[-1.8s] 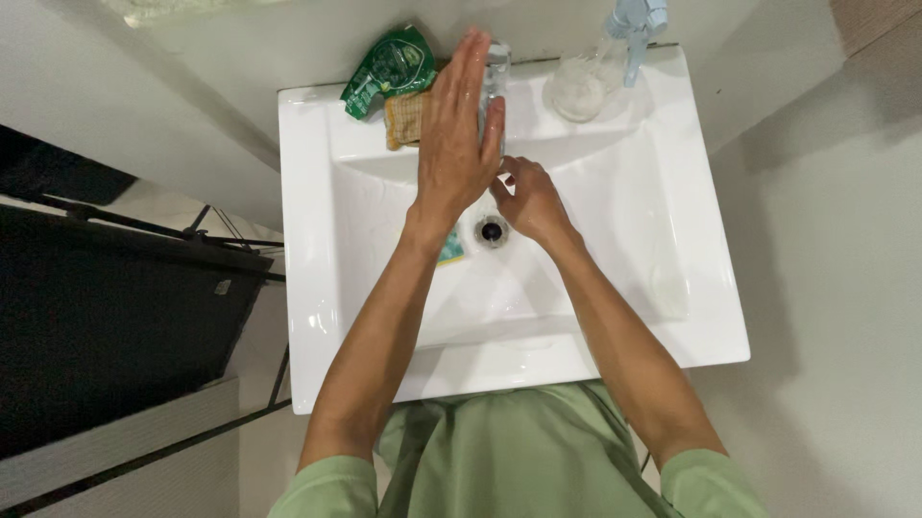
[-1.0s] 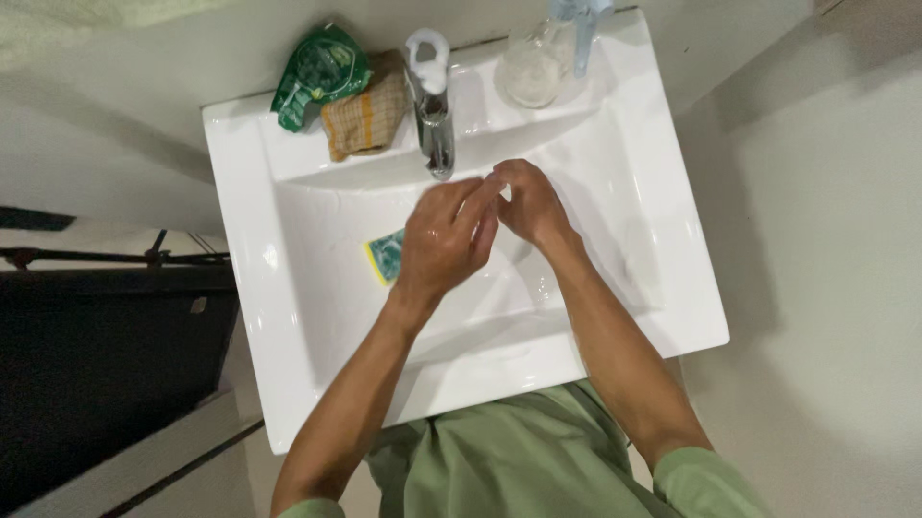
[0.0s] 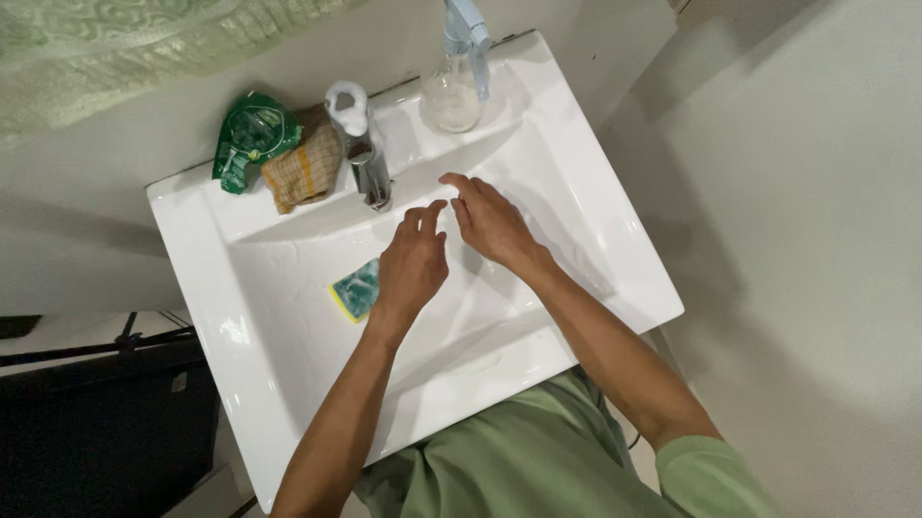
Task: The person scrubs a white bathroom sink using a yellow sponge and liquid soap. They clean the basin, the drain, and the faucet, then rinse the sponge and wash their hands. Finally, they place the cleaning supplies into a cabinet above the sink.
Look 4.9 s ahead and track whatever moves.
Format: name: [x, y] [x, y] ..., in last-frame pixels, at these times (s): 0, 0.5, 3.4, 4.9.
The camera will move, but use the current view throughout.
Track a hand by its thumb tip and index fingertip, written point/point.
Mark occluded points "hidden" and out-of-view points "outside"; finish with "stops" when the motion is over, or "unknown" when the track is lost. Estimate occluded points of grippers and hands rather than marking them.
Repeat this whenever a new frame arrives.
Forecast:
clear spray bottle with blue trigger: [455, 81] [455, 81] outside outside
left hand: [438, 236]/[441, 204] [457, 103]/[422, 53] outside outside
right hand: [464, 212]/[449, 187] [460, 98]/[471, 74] outside outside

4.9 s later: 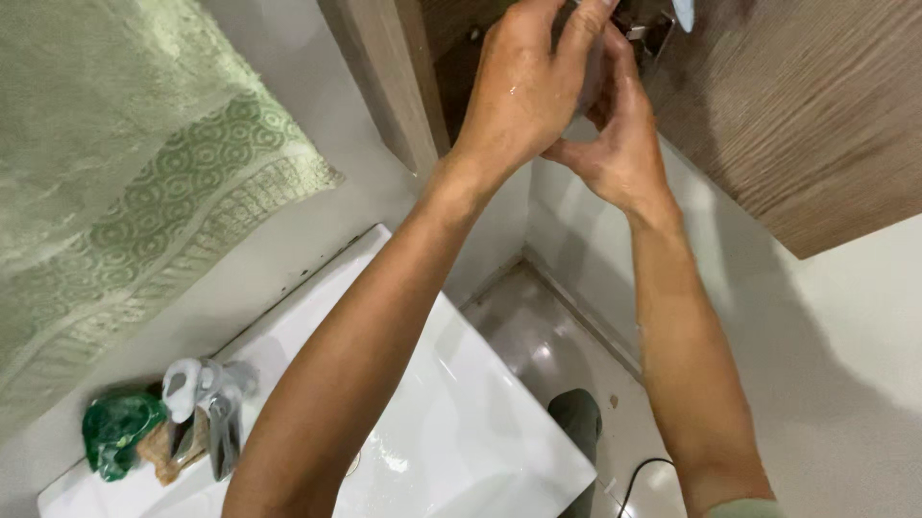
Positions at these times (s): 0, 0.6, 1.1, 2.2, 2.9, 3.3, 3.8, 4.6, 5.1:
clear spray bottle with blue trigger: [594, 58] outside outside hidden hidden hidden hidden hidden hidden
green dish soap pouch: [120, 429] [120, 429] [120, 429] [120, 429] [161, 413] [124, 500] [253, 448] [438, 323] [529, 140]
left hand: outside/[596, 6] [582, 19]/outside [580, 43]/outside [158, 455]/[145, 446] [170, 442]/[142, 440] [174, 514]/[154, 487] [270, 468]/[274, 471] [419, 333]/[439, 355] [457, 274]/[461, 250]
right hand: [522, 144]/[581, 21] [587, 19]/outside [539, 58]/outside [211, 461]/[205, 454] [211, 417]/[189, 372] [140, 506]/[115, 466] [265, 428]/[273, 423] [441, 335]/[440, 323] [523, 158]/[530, 144]

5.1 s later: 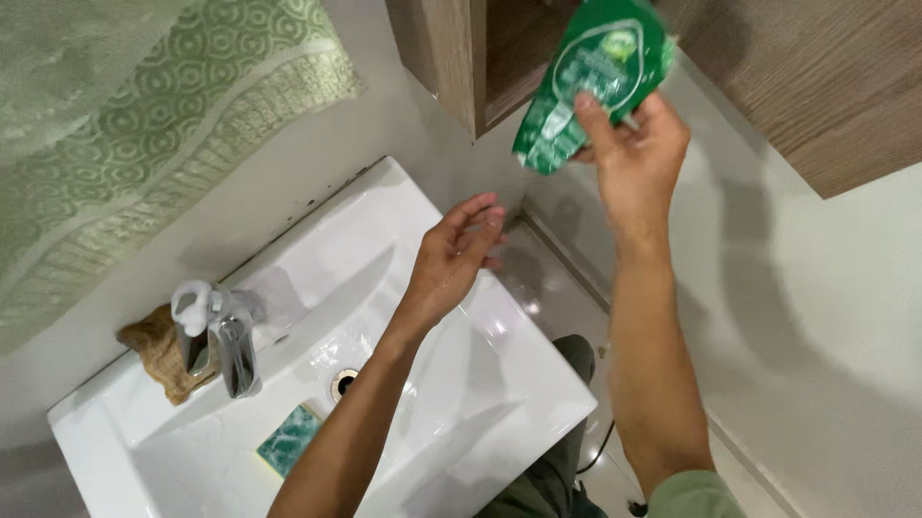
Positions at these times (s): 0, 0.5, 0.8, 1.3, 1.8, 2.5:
green dish soap pouch: [595, 79] outside outside outside hidden hidden
left hand: [492, 220]/[492, 197] [559, 157]/[559, 110] [563, 118]/[544, 47] [544, 131]/[532, 91] [372, 348]/[370, 357] [202, 360]/[191, 361]
right hand: [584, 99]/[592, 85] outside outside [563, 2]/outside [385, 266]/[387, 260] [226, 368]/[247, 344]

